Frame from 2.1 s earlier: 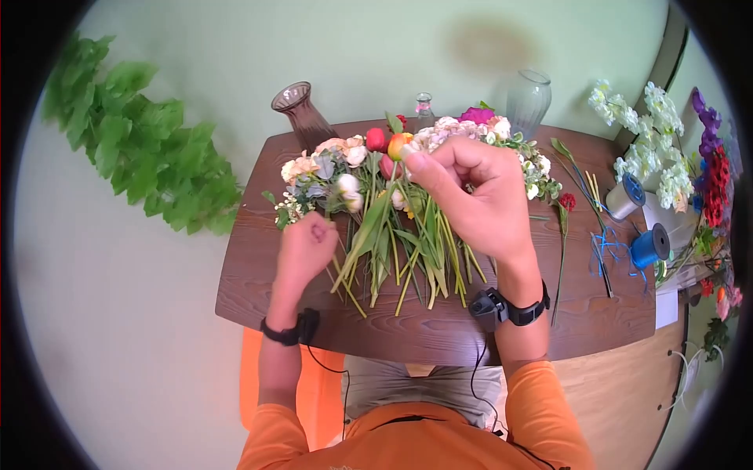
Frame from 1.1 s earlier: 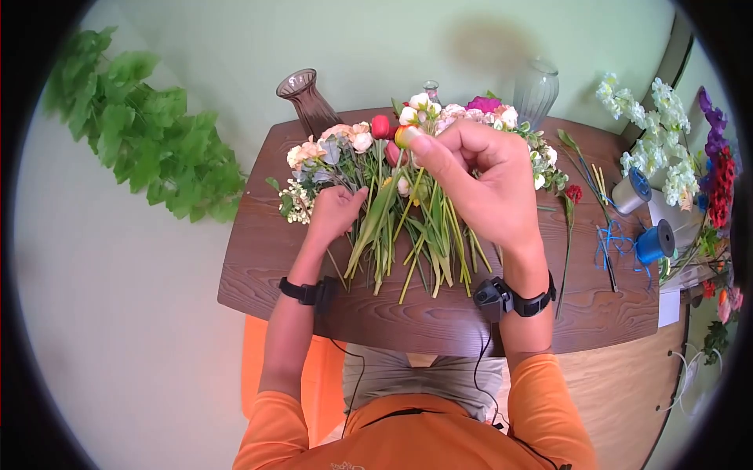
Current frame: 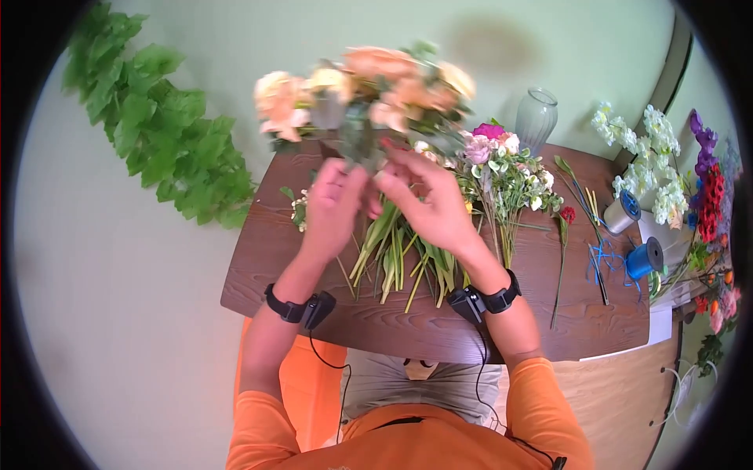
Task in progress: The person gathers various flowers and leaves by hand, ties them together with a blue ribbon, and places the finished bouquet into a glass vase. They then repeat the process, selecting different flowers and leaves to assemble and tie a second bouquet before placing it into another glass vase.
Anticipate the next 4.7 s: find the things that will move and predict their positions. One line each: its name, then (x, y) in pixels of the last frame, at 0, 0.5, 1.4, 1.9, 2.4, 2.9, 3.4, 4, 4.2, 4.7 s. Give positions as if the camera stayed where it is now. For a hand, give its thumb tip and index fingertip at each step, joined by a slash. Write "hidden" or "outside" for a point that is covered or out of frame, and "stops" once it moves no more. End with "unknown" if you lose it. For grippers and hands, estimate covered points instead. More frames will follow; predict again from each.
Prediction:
peach rose bouquet: (362, 103) (376, 176) (495, 242) (496, 244) (503, 219) (489, 211) (483, 214) (476, 221) (468, 224) (470, 225)
white berry sprig: (300, 211) (300, 211) (300, 211) (297, 198) (308, 201) (422, 229) (425, 226) (450, 232) (466, 234) (462, 235)
left hand: (358, 168)/(363, 174) (432, 250)/(439, 245) (329, 238)/(325, 254) (321, 229)/(322, 230) (364, 244)/(362, 245) (456, 290)/(454, 289) (458, 298)/(456, 296) (463, 298)/(452, 302) (464, 301)/(454, 303) (344, 237)/(332, 250)
right hand: (385, 178)/(386, 161) (435, 209)/(417, 215) (478, 285)/(477, 268) (466, 297)/(477, 261) (480, 272)/(486, 250) (464, 268)/(477, 242) (478, 270)/(460, 256) (472, 276)/(458, 257) (479, 275)/(454, 257) (475, 273)/(461, 266)

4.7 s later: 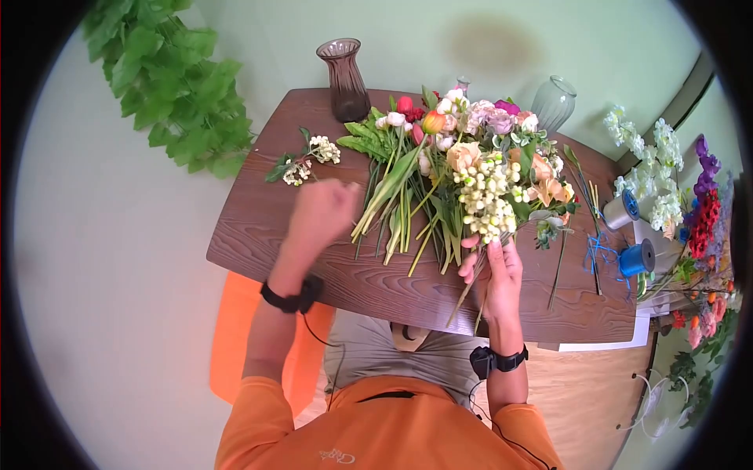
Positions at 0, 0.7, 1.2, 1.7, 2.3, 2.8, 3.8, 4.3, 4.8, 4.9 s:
peach rose bouquet: (515, 182) (524, 111) (539, 66) (522, 88) (530, 100) (539, 91) (548, 124) (505, 160) (527, 121) (544, 115)
white berry sprig: (488, 197) (490, 113) (454, 78) (416, 93) (428, 87) (440, 79) (436, 69) (430, 75) hidden hidden
white berry sprig: (308, 160) (267, 139) (399, 95) (508, 89) (494, 83) (499, 78) (367, 100) (403, 131) hidden hidden
left hand: (358, 188)/(342, 202) (314, 157)/(317, 162) (468, 141)/(463, 140) (480, 126)/(474, 127) (473, 124)/(465, 134) (466, 118)/(459, 118) (434, 99)/(442, 104) (456, 160)/(460, 142) (483, 146)/(485, 114) (491, 146)/(496, 113)
right hand: (495, 239)/(479, 231) (503, 158)/(488, 168) (496, 116)/(491, 114) (468, 132)/(469, 117) (479, 131)/(474, 120) (479, 125)/(475, 127) (489, 123)/(467, 132) (485, 196)/(454, 194) (464, 143)/(462, 137) (486, 120)/(476, 116)

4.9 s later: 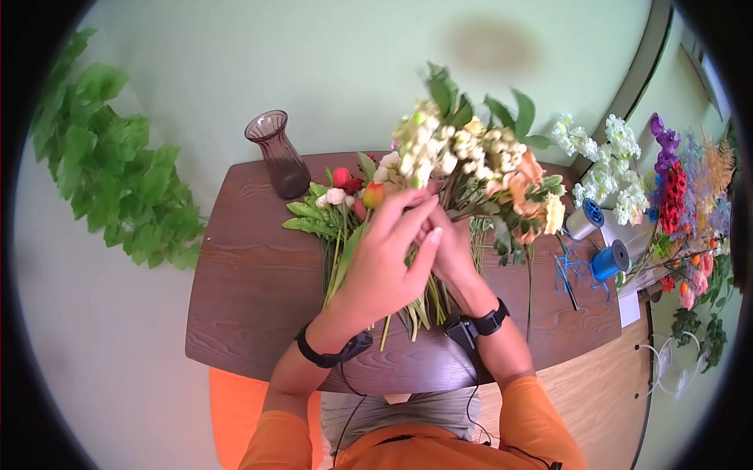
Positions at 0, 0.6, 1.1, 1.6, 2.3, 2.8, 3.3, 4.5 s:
peach rose bouquet: (488, 170) (462, 174) (453, 174) (452, 173) (419, 147) (404, 154) (385, 154) (405, 160)
left hand: (433, 234)/(433, 195) (423, 278)/(419, 233) (409, 268)/(418, 263) (393, 263)/(403, 247) (398, 282)/(406, 278) (404, 288)/(409, 289) (398, 270)/(406, 261) (373, 261)/(394, 255)
right hand: (426, 193)/(415, 187) (403, 215)/(379, 229) (388, 233)/(368, 248) (424, 206)/(377, 220) (417, 219)/(381, 223) (402, 231)/(381, 234) (391, 245)/(374, 248) (391, 250)/(370, 250)

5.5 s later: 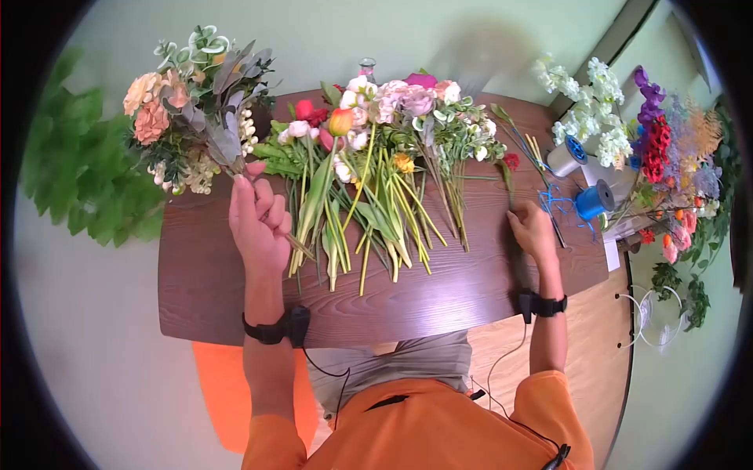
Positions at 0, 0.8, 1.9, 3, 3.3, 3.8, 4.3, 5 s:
peach rose bouquet: (194, 112) (192, 115) (264, 104) (293, 105) (170, 129) (174, 131) (198, 119) (210, 151)
orange tulip: (340, 121) (337, 122) (346, 37) (318, 81) (154, 105) (164, 108) (198, 92) (266, 104)
white ranunculus stem: (359, 93) (359, 93) hidden hidden (345, 95) (347, 99) stops
left hand: (239, 179)/(260, 165) (241, 182)/(262, 167) (289, 182)/(312, 194) (319, 192)/(334, 201) (220, 177)/(239, 185) (218, 182)/(236, 189) (243, 179)/(261, 190) (265, 208)/(260, 193)
right hand: (509, 214)/(519, 214) (346, 212)/(349, 212) (332, 137)/(331, 114) (308, 153)/(325, 161) (340, 119)/(347, 134) (355, 180)/(363, 180) (347, 166)/(361, 158) (341, 175)/(357, 177)

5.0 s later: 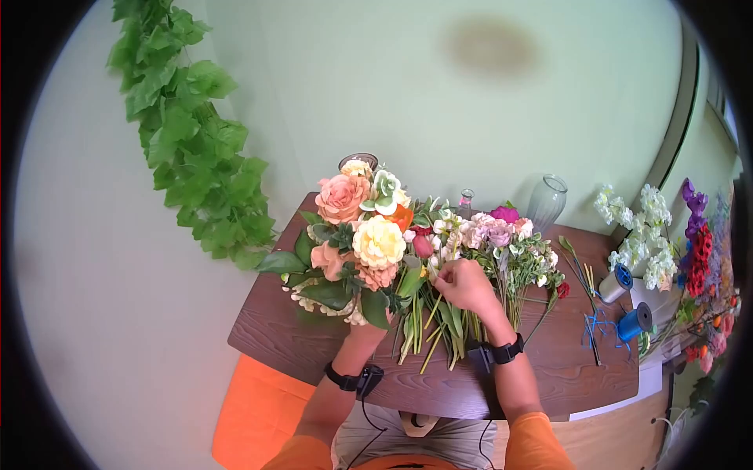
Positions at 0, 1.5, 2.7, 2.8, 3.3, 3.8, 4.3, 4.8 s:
peach rose bouquet: (353, 235) (328, 220) (321, 217) (322, 218) (311, 219) (304, 216) (312, 217) (319, 218)
orange tulip: (400, 217) (349, 198) (336, 191) (338, 190) (325, 191) (315, 192) (327, 191) (338, 190)
pink tulip: (422, 246) (462, 209) (500, 215) (525, 238) (551, 277) stops
pale pink ranunculus stem: (407, 237) (407, 237) (407, 237) (407, 237) (407, 237) (407, 241) (402, 254) (414, 250)
left hand: (380, 287)/(381, 276) (368, 275)/(380, 277) (360, 269)/(371, 272) (361, 269)/(373, 273) (354, 268)/(366, 270) (346, 266)/(359, 268) unknown
right hand: (436, 280)/(446, 283) (458, 245)/(464, 248) (501, 261)/(503, 264) (520, 280)/(524, 281) (520, 289)/(522, 284) (402, 307)/(408, 301) (414, 304)/(416, 303) (427, 299)/(427, 300)

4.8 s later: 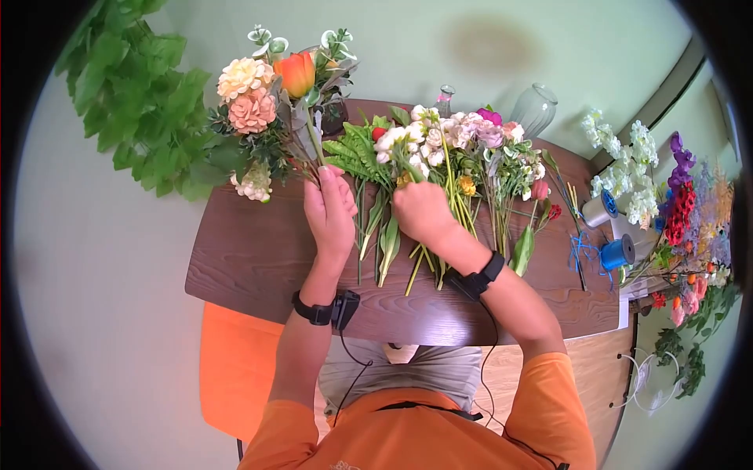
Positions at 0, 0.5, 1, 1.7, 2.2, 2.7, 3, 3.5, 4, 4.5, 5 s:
peach rose bouquet: (271, 112) (270, 110) (255, 108) (285, 110) (377, 125) (384, 117) (476, 151) (478, 167) (469, 180) (439, 168) (453, 219)
orange tulip: (295, 74) (294, 75) (273, 76) (311, 77) hidden hidden hidden hidden hidden hidden (472, 197)
green fern bunch: (356, 150) (356, 150) (351, 125) (428, 49) (455, 87) (463, 75) (552, 138) (556, 148) (531, 131) (471, 89) (540, 186)
pale pink ranunculus stem: (397, 142) (360, 193) (360, 193) (360, 193) (360, 193) (360, 193) (360, 193) (360, 193) (360, 193) hidden hidden
left hand: (324, 170)/(340, 175) (323, 170)/(338, 175) (312, 168)/(329, 172) (322, 182)/(335, 194) (406, 207)/(413, 199) (423, 210)/(414, 197) (442, 237)/(434, 219) (442, 255)/(440, 276) (448, 272)/(454, 277) (431, 266)/(438, 258) (429, 286)/(437, 260)
right hand: (407, 207)/(406, 208) (401, 202)/(397, 199) (387, 184)/(394, 181) (404, 150)/(404, 154) (429, 191)/(430, 191) (453, 204)/(468, 177) (437, 191)/(429, 179) (447, 216)/(438, 232) (425, 237)/(438, 245) (432, 247)/(427, 244) (495, 270)/(472, 254)

